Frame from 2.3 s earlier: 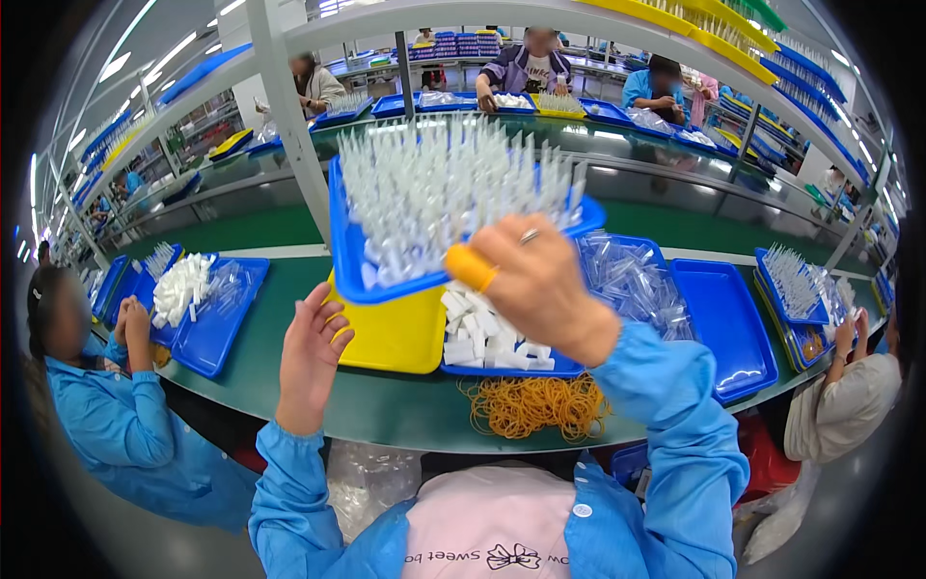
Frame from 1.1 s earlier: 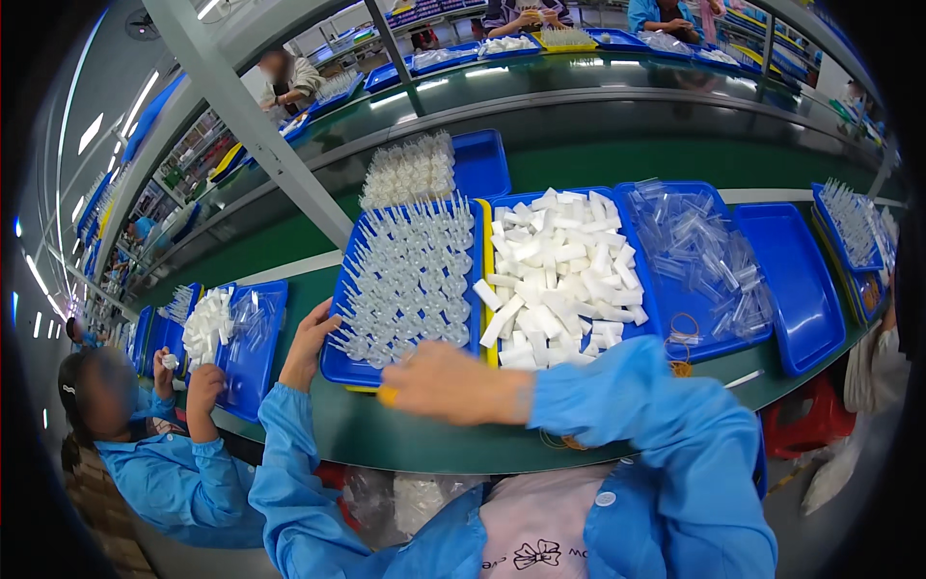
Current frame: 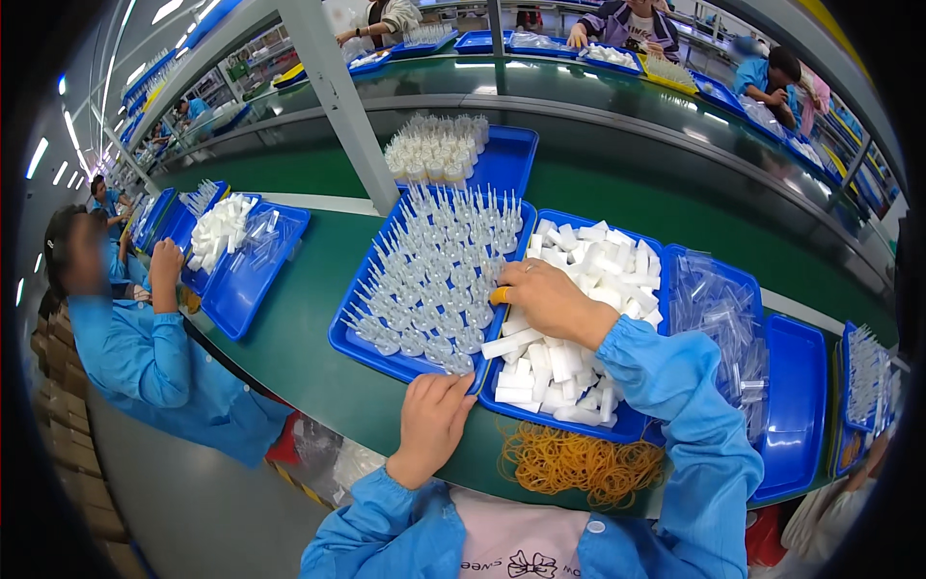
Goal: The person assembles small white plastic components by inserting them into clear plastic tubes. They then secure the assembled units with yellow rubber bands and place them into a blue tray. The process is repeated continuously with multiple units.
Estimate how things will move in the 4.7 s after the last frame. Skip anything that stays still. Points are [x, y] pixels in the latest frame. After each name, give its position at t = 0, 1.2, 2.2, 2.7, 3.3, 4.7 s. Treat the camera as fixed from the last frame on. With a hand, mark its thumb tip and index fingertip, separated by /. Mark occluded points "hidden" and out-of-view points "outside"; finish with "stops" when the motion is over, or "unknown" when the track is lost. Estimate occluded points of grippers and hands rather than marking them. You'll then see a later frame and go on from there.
pronged plastic holder with round base: hidden [445, 340] [506, 490] [519, 484] [499, 436] [546, 464]
white foam piece: [508, 345] [508, 345] [595, 439] [562, 462] [506, 431] [556, 472]
left hand: [471, 400]/[469, 378] [456, 365]/[447, 347] [485, 503]/[491, 487] [499, 502]/[509, 481] [479, 447]/[482, 430] [521, 483]/[536, 478]
right hand: [520, 301]/[501, 299] [535, 456]/[519, 432] [617, 434]/[607, 423] [593, 444]/[576, 436] [567, 418]/[554, 395] [585, 441]/[584, 433]

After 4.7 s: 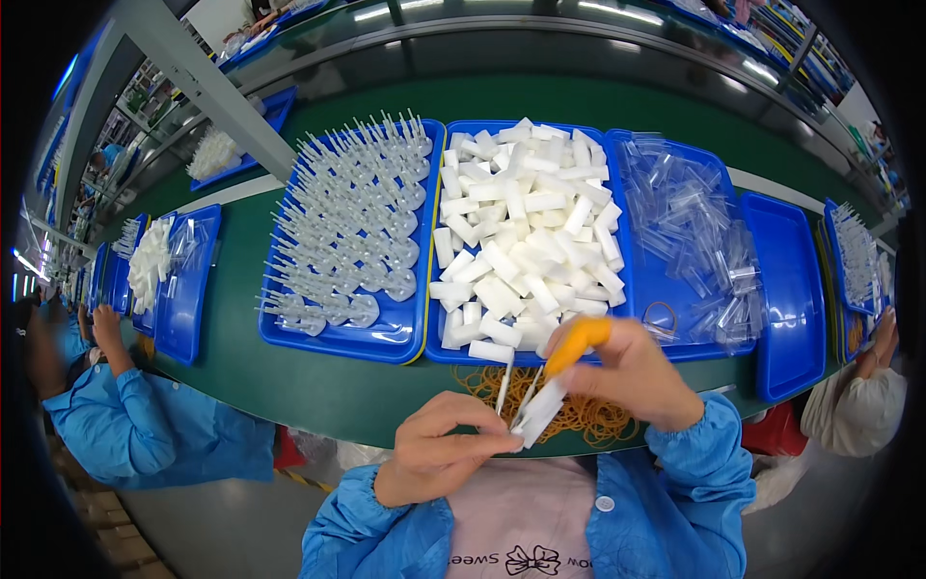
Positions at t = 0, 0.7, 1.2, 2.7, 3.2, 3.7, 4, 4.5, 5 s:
pronged plastic holder with round base: [521, 417] [422, 365] [462, 402] [528, 438] [513, 436] [500, 427] [503, 436] [491, 424] [497, 426]
white foam piece: [537, 421] [437, 360] [477, 395] hidden hidden [519, 427] [523, 433] [511, 422] [518, 425]
white foam piece: [546, 401] [423, 352] [464, 389] hidden hidden [503, 419] [508, 425] hidden hidden
white foam piece: hidden [493, 332] [531, 303] [600, 361] [597, 339] [568, 349] [556, 371] [511, 380] [505, 391]
left hand: [498, 445]/[512, 439] [414, 389]/[407, 368] [446, 424]/[450, 408] [511, 463]/[533, 458] [504, 462]/[522, 451] [465, 461]/[493, 454] [469, 468]/[497, 459] [467, 457]/[489, 445] [469, 457]/[491, 446]
right hand: [558, 384]/[555, 372] [522, 340]/[513, 321] [546, 319]/[531, 298] [613, 352]/[614, 362] [611, 328]/[608, 340] [577, 338]/[602, 354] [570, 358]/[592, 373] [539, 369]/[543, 368] [525, 371]/[513, 366]

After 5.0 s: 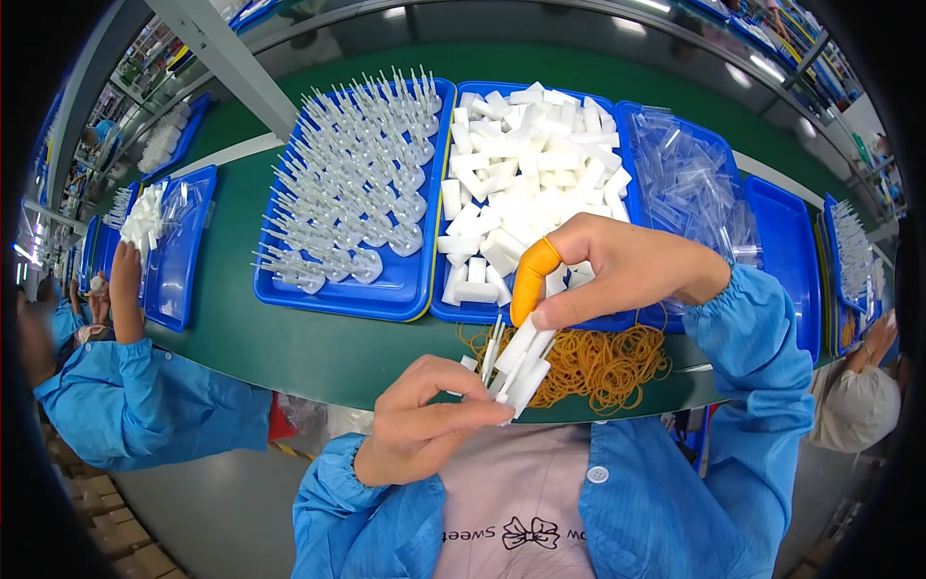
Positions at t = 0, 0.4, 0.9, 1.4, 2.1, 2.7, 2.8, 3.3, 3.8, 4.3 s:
pronged plastic holder with round base: [508, 385] [492, 369] [469, 351] [336, 317] [533, 373] [572, 371] [571, 373] [544, 336] [552, 339] [559, 347]
white foam piece: [530, 385] [521, 361] [493, 344] [355, 304] hidden hidden hidden hidden hidden hidden
white foam piece: [521, 346] [506, 338] [473, 334] [322, 297] hidden hidden hidden hidden hidden hidden
white foam piece: [467, 365] [467, 365] hidden hidden [609, 282] [608, 326] [587, 353] [552, 325] [567, 336] [573, 348]
white foam piece: hidden hidden hidden hidden hidden hidden hidden hidden [576, 241] [583, 292]
left hand: [477, 419]/[504, 406] [481, 389]/[454, 334] [456, 364]/[420, 326] [321, 344]/[309, 314] [513, 403]/[530, 393] [545, 401]/[569, 384] [553, 393]/[560, 358] [527, 361]/[522, 339] [531, 370]/[542, 353] [525, 383]/[550, 368]
right hand: [543, 325]/[529, 320] [522, 310]/[511, 316] [485, 316]/[479, 312] [455, 390]/[440, 378] [628, 257]/[610, 242] [620, 306]/[611, 287] [603, 336]/[599, 321] [570, 246]/[560, 210] [588, 221]/[570, 202] [596, 278]/[584, 260]

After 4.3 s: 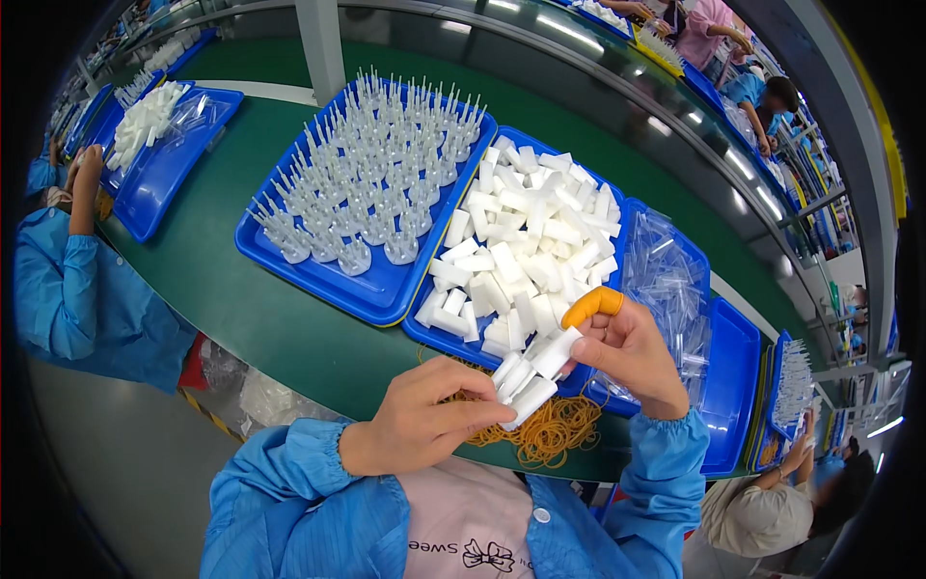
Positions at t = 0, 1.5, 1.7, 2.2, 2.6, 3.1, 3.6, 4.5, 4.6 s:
pronged plastic holder with round base: [519, 394] [511, 417] [482, 369] [470, 357] [514, 408] [514, 422] [511, 419] [503, 411] [504, 413]
white foam piece: [556, 353] [513, 403] hidden hidden hidden hidden hidden hidden hidden
clear plastic tube: hidden hidden hidden hidden [628, 423] [577, 433] [565, 436] [555, 425] [555, 426]
left hand: [477, 417]/[508, 410] [500, 450]/[509, 375] [477, 390]/[477, 335] [446, 353]/[463, 320] [509, 434]/[515, 372] [506, 442]/[517, 391] [499, 431]/[513, 405] [477, 432]/[489, 380] [477, 433]/[489, 381]
right hand: [571, 345]/[564, 325] [527, 384]/[527, 345] [639, 311]/[641, 276] [633, 354]/[640, 332] [630, 436]/[670, 388] [573, 450]/[606, 414] [556, 455]/[591, 427] [564, 435]/[579, 417] [565, 436]/[580, 419]

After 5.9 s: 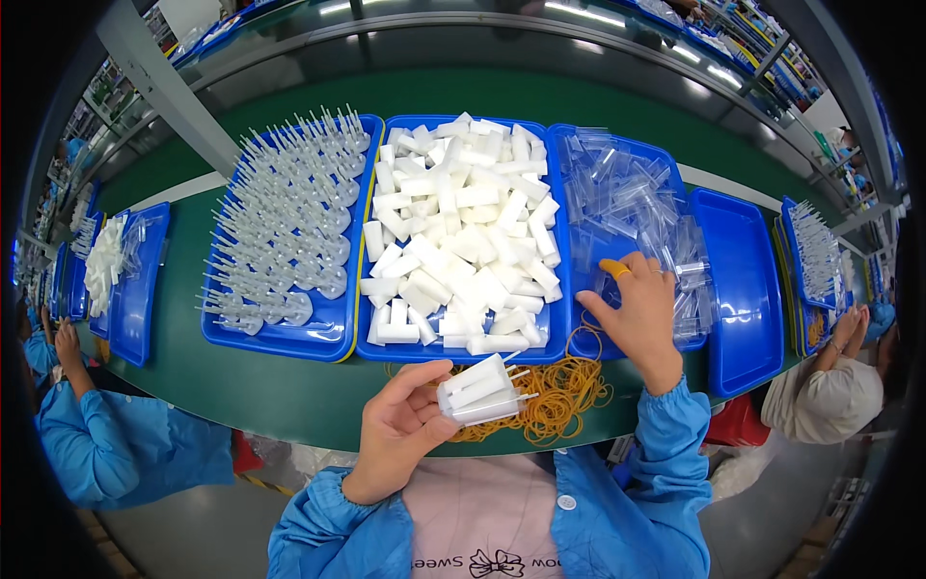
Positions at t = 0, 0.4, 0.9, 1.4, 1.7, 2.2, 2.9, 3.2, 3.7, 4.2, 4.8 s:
pronged plastic holder with round base: [476, 394] [474, 392] [489, 401] [496, 406] [500, 406] [488, 377] [495, 389] [498, 391] [496, 386] [476, 379] [465, 377]
clear plastic tube: [489, 410] [486, 407] [504, 418] [511, 421] [515, 421] hidden hidden hidden hidden hidden hidden
clear plastic tube: hidden [619, 288] [559, 366] [559, 378] [559, 378] [547, 371] [523, 397] [523, 398] [510, 397] [490, 392] [478, 387]
left hand: [455, 422]/[446, 363] [456, 420]/[448, 364] [474, 438]/[465, 378] [484, 446]/[486, 389] [485, 444]/[496, 395] [470, 411]/[458, 364] [475, 419]/[464, 377] [478, 421]/[469, 381] [476, 416]/[467, 368] [447, 407]/[441, 341] [446, 410]/[435, 346]
right hand: [593, 294]/[610, 268] [607, 297]/[618, 271] [575, 384]/[580, 335] [571, 392]/[579, 348] [566, 392]/[575, 347] [568, 370]/[570, 348] [546, 387]/[550, 375] [542, 394]/[548, 380] [541, 387]/[543, 372] [606, 265]/[591, 246] [606, 288]/[600, 261]

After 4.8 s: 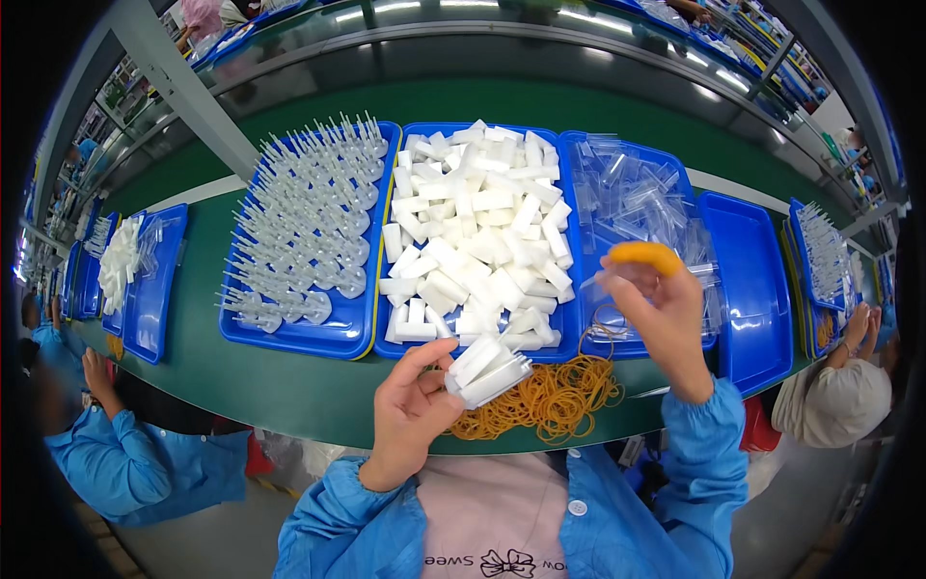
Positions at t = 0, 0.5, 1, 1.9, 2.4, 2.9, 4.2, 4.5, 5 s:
pronged plastic holder with round base: [483, 373] [508, 383] [518, 385] [524, 396] [523, 393] [521, 372] [498, 364] [501, 367] [527, 373]
clear plastic tube: [496, 384] [528, 395] [536, 397] hidden hidden hidden hidden hidden hidden
clear plastic tube: [608, 282] [581, 341] [578, 345] [582, 371] [571, 376] [568, 367] [512, 378] [515, 380] [541, 388]
clear plastic tube: hidden hidden hidden hidden hidden hidden hidden [641, 298] [608, 337]
left hand: [464, 406]/[454, 343] [490, 420]/[483, 357] [498, 426]/[496, 361] [508, 433]/[530, 381] [508, 424]/[508, 369] [497, 403]/[491, 359] [473, 396]/[463, 352] [476, 396]/[465, 352] [504, 408]/[495, 364]
right hand: [620, 288]/[614, 261] [594, 344]/[604, 303] [592, 356]/[593, 311] [589, 383]/[614, 339] [590, 380]/[606, 341] [597, 362]/[606, 330] [638, 304]/[643, 280] [634, 308]/[636, 277] [607, 345]/[617, 293]

